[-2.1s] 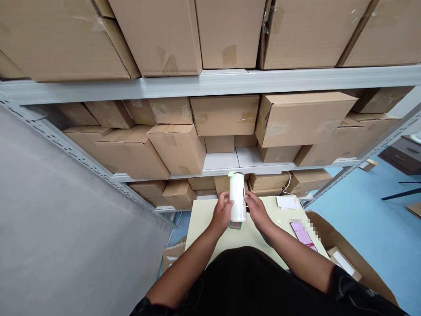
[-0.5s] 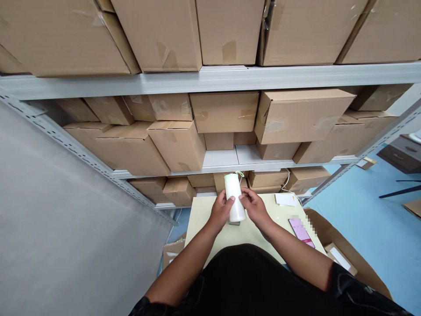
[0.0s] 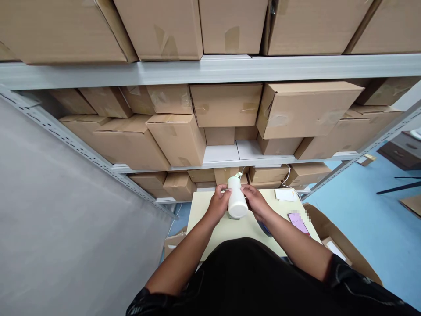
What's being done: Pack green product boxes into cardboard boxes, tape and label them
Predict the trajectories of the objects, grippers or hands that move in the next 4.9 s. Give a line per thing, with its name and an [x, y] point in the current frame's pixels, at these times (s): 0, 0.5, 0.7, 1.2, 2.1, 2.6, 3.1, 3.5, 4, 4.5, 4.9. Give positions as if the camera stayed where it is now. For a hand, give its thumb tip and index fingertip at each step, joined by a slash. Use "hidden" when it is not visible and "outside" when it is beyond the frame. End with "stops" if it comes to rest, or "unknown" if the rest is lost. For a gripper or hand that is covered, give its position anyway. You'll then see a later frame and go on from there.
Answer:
white bottle with green lid: [236, 197] [233, 195] [231, 197] [244, 188] [238, 196] [236, 203] [237, 204] [237, 204] hidden hidden hidden
green product box with white top: [234, 215] [234, 215] [234, 215] [234, 215] [235, 208] [235, 207] [236, 206] [237, 205] stops
left hand: [230, 189]/[228, 188] [231, 199]/[227, 184] [232, 204]/[228, 186] [225, 201]/[225, 195] [230, 206]/[228, 199] [231, 207]/[229, 198] [231, 206]/[230, 195] [231, 208]/[238, 202] [234, 210]/[238, 203] [238, 210]/[241, 204] [237, 209]/[239, 206]
right hand: [241, 187]/[239, 187] [238, 194]/[239, 184] [234, 198]/[235, 185] [240, 189]/[247, 179] [236, 201]/[238, 190] [236, 210]/[237, 198] [242, 214]/[240, 202] [242, 208]/[241, 199] [241, 197]/[240, 187] [241, 195]/[239, 196] [240, 195]/[239, 197]

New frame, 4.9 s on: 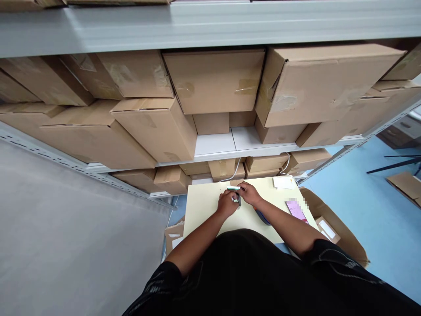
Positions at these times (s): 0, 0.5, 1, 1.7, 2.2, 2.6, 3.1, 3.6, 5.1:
green product box with white top: [236, 197] [236, 197] [235, 197] [235, 196] [235, 198] [234, 199] [234, 198] [234, 200] [207, 192]
left hand: [235, 204]/[236, 200] [241, 207]/[238, 201] [238, 206]/[237, 202] [238, 203]/[236, 200] [234, 203]/[234, 201] [229, 206]/[230, 198] [229, 203]/[232, 199] [230, 208]/[233, 203] [205, 199]/[203, 193]
right hand: [238, 189]/[236, 191] [239, 188]/[237, 190] [238, 188]/[237, 191] [238, 188]/[236, 190] [238, 193]/[235, 189] [239, 201]/[236, 197] [238, 202]/[235, 198] [239, 207]/[236, 203] [214, 201]/[213, 195]

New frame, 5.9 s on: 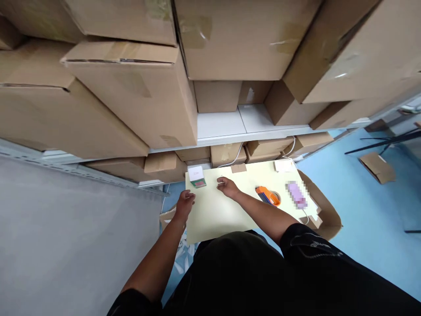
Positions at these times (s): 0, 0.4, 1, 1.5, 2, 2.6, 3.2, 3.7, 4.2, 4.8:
left hand: [194, 194]/[191, 191] [203, 211]/[199, 207] [229, 261]/[223, 260] outside outside outside outside unknown
right hand: [216, 188]/[216, 181] [234, 200]/[232, 197] [245, 221]/[241, 218] [243, 290]/[236, 284] outside outside unknown

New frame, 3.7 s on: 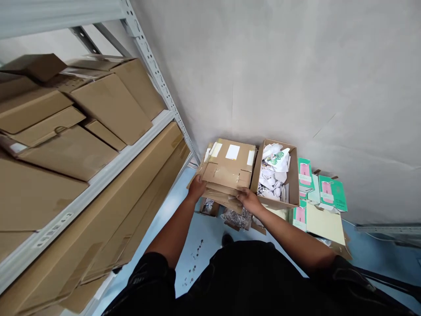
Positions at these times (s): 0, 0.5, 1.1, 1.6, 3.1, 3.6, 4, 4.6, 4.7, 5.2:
brown cardboard box with white labels: [228, 164] [228, 163] [226, 158] [213, 151] [406, 278] outside outside outside outside outside
left hand: [207, 183]/[204, 176] [213, 175]/[210, 172] [210, 166]/[210, 162] [191, 174]/[194, 166] [380, 269]/[360, 255] outside outside outside outside outside
right hand: [237, 196]/[238, 191] [236, 191]/[238, 190] [235, 192]/[236, 196] [240, 179]/[237, 182] outside outside outside outside outside outside

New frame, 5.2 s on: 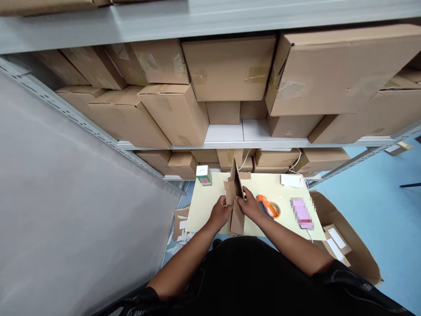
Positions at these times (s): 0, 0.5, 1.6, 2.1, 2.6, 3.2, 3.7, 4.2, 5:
brown cardboard box with white labels: [236, 197] [228, 188] [232, 198] [229, 197] [227, 199] [225, 201] [236, 198] [243, 197] [224, 206]
orange and blue tape dispenser: [268, 207] [268, 207] [268, 207] [268, 207] [268, 207] [268, 207] [266, 207] [268, 203] [245, 205]
left hand: [233, 204]/[231, 200] [236, 178]/[233, 164] [217, 221]/[218, 202] [217, 223]/[218, 217] [218, 210]/[213, 194] [220, 209]/[219, 208] [219, 208]/[221, 202] [220, 205]/[221, 202] [222, 202]/[224, 202]
right hand: [236, 197]/[239, 185] [239, 195]/[237, 193] [250, 204]/[255, 191] [250, 205]/[255, 192] [251, 215]/[258, 198] [251, 213]/[251, 207] [266, 214]/[265, 206] [271, 210]/[272, 201] [254, 209]/[247, 200]

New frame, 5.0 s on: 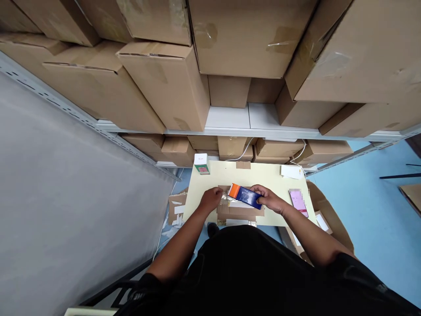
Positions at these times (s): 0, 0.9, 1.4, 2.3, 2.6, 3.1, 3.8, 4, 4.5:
brown cardboard box with white labels: [239, 207] [239, 207] [239, 207] [239, 207] [239, 207] [245, 200] [253, 195] [248, 188] [255, 184]
orange and blue tape dispenser: [246, 196] [245, 198] [246, 201] [250, 201] [251, 201] [251, 201] [250, 199] [245, 193] [259, 191]
left hand: [223, 193]/[225, 193] [231, 194]/[230, 195] [232, 197]/[231, 196] [214, 197]/[216, 197] [223, 197]/[225, 197] [225, 198]/[227, 191] [236, 218]/[237, 186] [230, 212]/[231, 182] [228, 211]/[230, 181]
right hand: [259, 203]/[250, 193] [246, 200]/[250, 201] [249, 203]/[250, 203] [250, 203]/[256, 203] [251, 202]/[257, 203] [250, 202]/[257, 202] [248, 200]/[254, 201] [243, 196]/[249, 195] [257, 194]/[262, 192]

